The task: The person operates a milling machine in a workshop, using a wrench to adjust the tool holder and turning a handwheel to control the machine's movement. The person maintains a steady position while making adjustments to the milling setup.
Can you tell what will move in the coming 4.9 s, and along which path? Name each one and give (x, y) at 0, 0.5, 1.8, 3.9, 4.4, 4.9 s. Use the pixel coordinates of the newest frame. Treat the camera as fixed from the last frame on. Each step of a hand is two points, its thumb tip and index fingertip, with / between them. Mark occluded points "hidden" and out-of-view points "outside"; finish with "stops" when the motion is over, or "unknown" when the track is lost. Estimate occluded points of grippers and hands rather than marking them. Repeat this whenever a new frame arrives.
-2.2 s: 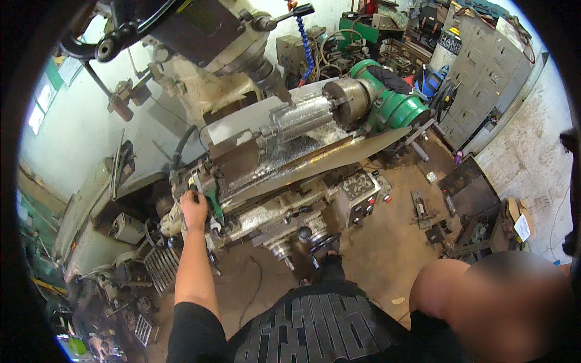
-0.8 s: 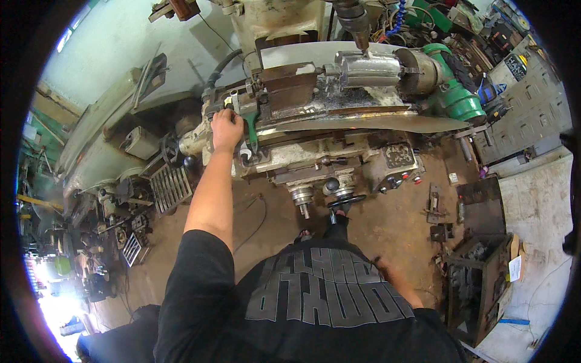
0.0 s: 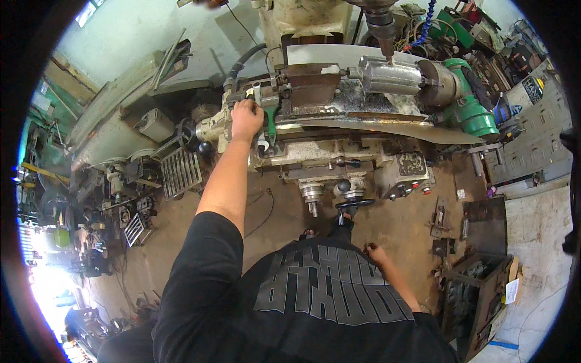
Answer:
right hand: (364, 245)/(363, 246) (370, 264)/(369, 265) (368, 253)/(366, 256) (368, 261)/(367, 263) stops

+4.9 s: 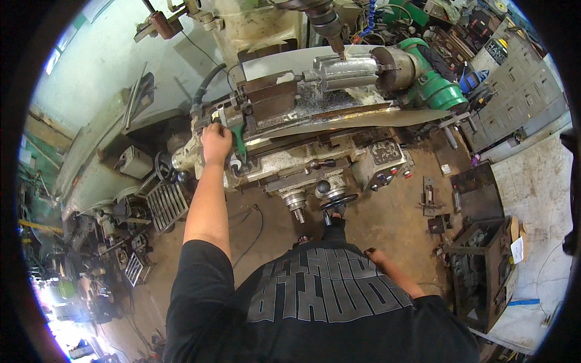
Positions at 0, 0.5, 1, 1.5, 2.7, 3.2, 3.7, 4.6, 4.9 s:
left hand: (225, 130)/(223, 129) (226, 130)/(223, 129) (225, 130)/(222, 130) (223, 129)/(221, 129) (223, 132)/(220, 132) (221, 134)/(218, 133) (215, 139)/(210, 132) stops
right hand: (364, 252)/(364, 253) (363, 253)/(363, 254) (362, 255)/(362, 256) (367, 239)/(367, 242) (406, 145)/(408, 155) stops

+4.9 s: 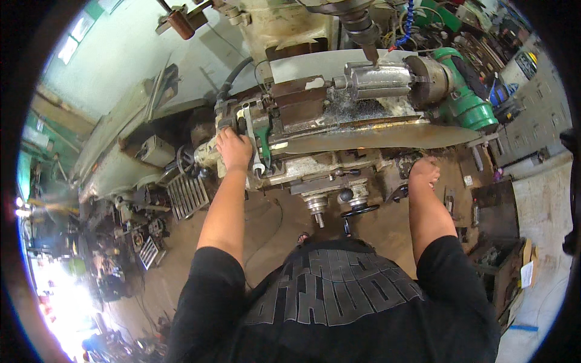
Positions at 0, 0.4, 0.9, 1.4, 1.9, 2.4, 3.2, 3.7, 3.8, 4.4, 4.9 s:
left hand: (241, 136)/(231, 129) (243, 137)/(231, 131) (238, 137)/(229, 127) (236, 144)/(228, 130) stops

